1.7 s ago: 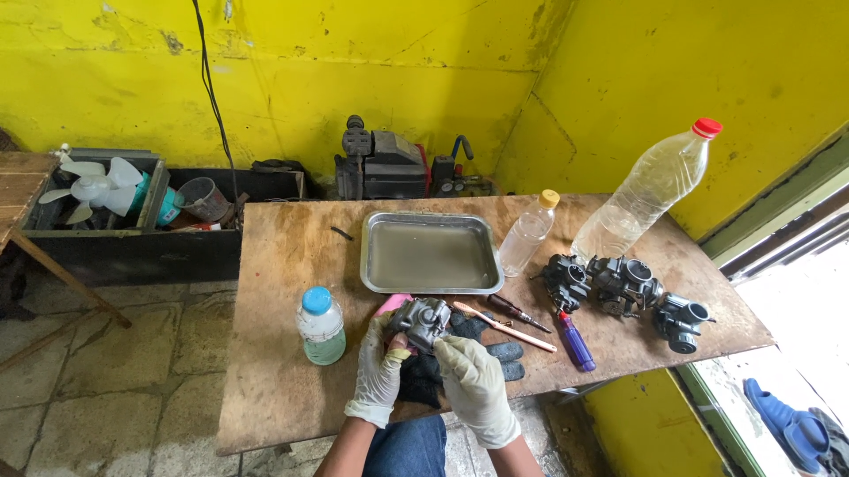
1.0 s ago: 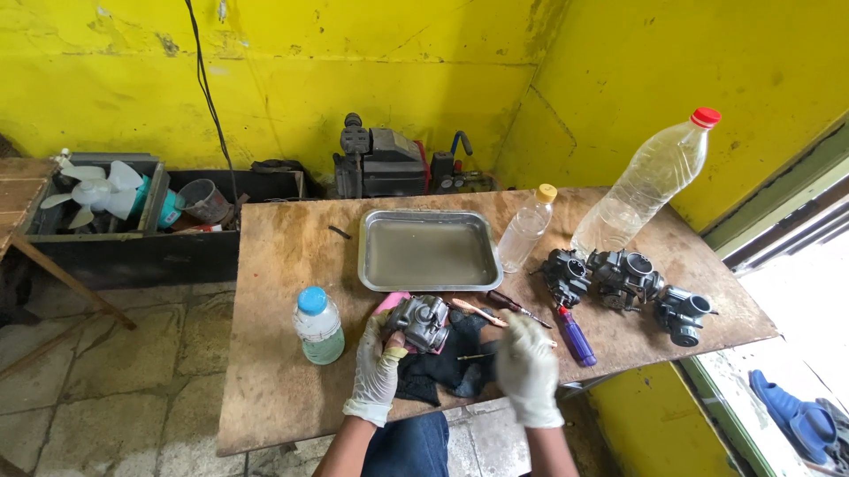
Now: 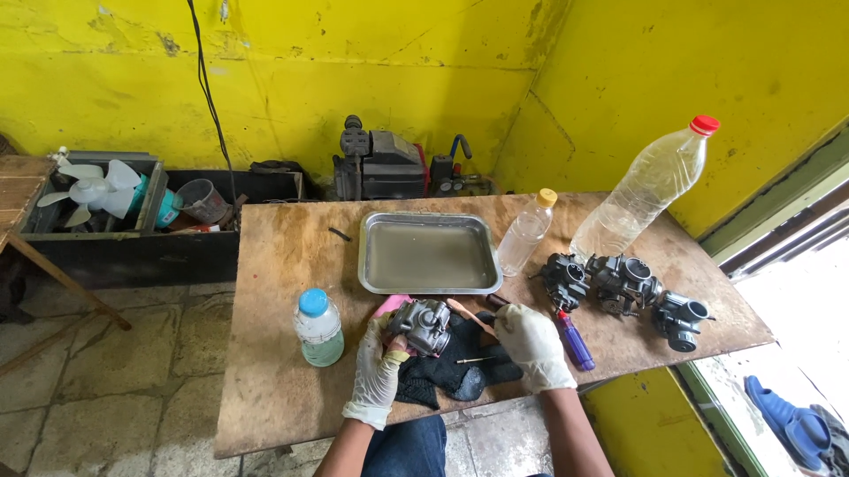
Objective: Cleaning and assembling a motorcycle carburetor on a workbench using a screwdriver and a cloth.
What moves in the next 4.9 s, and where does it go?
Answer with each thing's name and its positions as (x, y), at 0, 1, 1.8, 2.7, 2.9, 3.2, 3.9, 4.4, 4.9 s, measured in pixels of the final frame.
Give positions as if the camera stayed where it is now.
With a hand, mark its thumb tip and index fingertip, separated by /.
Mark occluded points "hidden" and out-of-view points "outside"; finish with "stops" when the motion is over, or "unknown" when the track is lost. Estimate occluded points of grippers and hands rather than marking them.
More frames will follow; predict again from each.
grey metal carburetor: (423, 326) (441, 351) (447, 351) (444, 343) (444, 343) (443, 342) (445, 344) (444, 345) (436, 337)
blue-handled screwdriver with red collar: (570, 335) (570, 335) (570, 335) (570, 335) (570, 335) (570, 335) (564, 333) (565, 328) (543, 337)
left hand: (403, 337)/(402, 310) (438, 368)/(420, 329) (445, 374)/(423, 333) (438, 366)/(413, 323) (437, 366)/(414, 337) (438, 365)/(413, 339) (439, 367)/(415, 341) (438, 367)/(414, 341) (426, 356)/(408, 339)
right hand: (500, 320)/(499, 327) (456, 325)/(455, 322) (459, 333)/(449, 321) (537, 328)/(530, 305) (540, 319)/(530, 298) (595, 306)/(588, 291) (555, 338)/(568, 321) (565, 335)/(569, 322) (537, 339)/(537, 333)

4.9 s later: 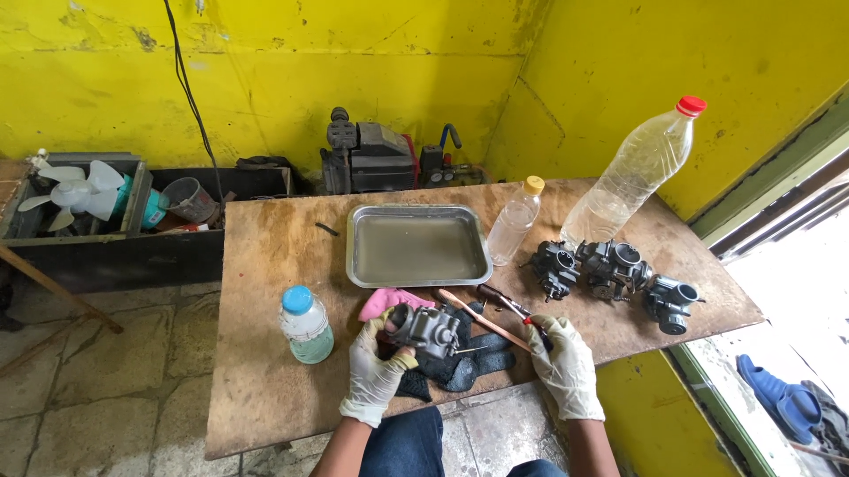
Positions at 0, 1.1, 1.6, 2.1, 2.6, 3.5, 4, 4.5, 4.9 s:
grey metal carburetor: (426, 330) (426, 330) (443, 333) (448, 324) (448, 324) (448, 325) (443, 330) stops
blue-handled screwdriver with red collar: (533, 326) (535, 322) (539, 330) (547, 339) (523, 341) (495, 338) (484, 331) (483, 334) (482, 342)
left hand: (416, 350)/(398, 333) (414, 350)/(397, 334) (443, 355)/(415, 327) (448, 346)/(426, 315) (454, 348)/(428, 310) (453, 359)/(409, 304) (447, 358)/(419, 320) (440, 363)/(430, 325) (438, 375)/(416, 316)
right hand: (528, 328)/(528, 322) (536, 328)/(530, 317) (534, 336)/(536, 317) (540, 343)/(542, 324) (511, 345)/(509, 326) (475, 341)/(482, 320) (465, 338)/(468, 314) (465, 344)/(469, 314) (471, 353)/(477, 314)

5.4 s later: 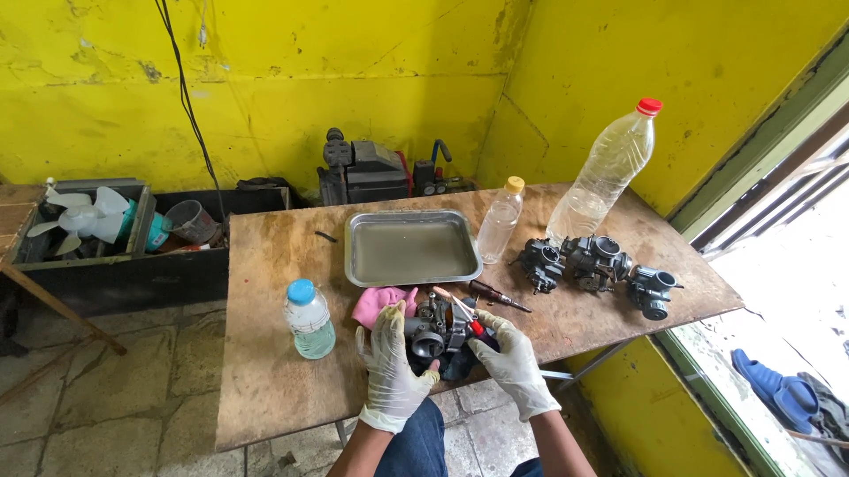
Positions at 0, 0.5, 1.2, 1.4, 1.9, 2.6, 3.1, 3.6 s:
blue-handled screwdriver with red collar: (478, 330) (504, 345) (448, 413) (440, 421) (420, 435) (431, 475) (446, 430) (419, 471)
left hand: (435, 365)/(400, 309) (431, 359)/(380, 311) (433, 400)/(448, 387) (431, 405)/(441, 408) (405, 421)/(421, 413) (333, 402)/(338, 393) (403, 448)/(414, 404) (403, 447)/(395, 394)
right hand: (471, 343)/(473, 312) (499, 361)/(496, 333) (448, 423)/(441, 398) (439, 431)/(431, 411) (418, 449)/(418, 418) outside/(425, 448) (434, 444)/(433, 403) outside/(393, 464)

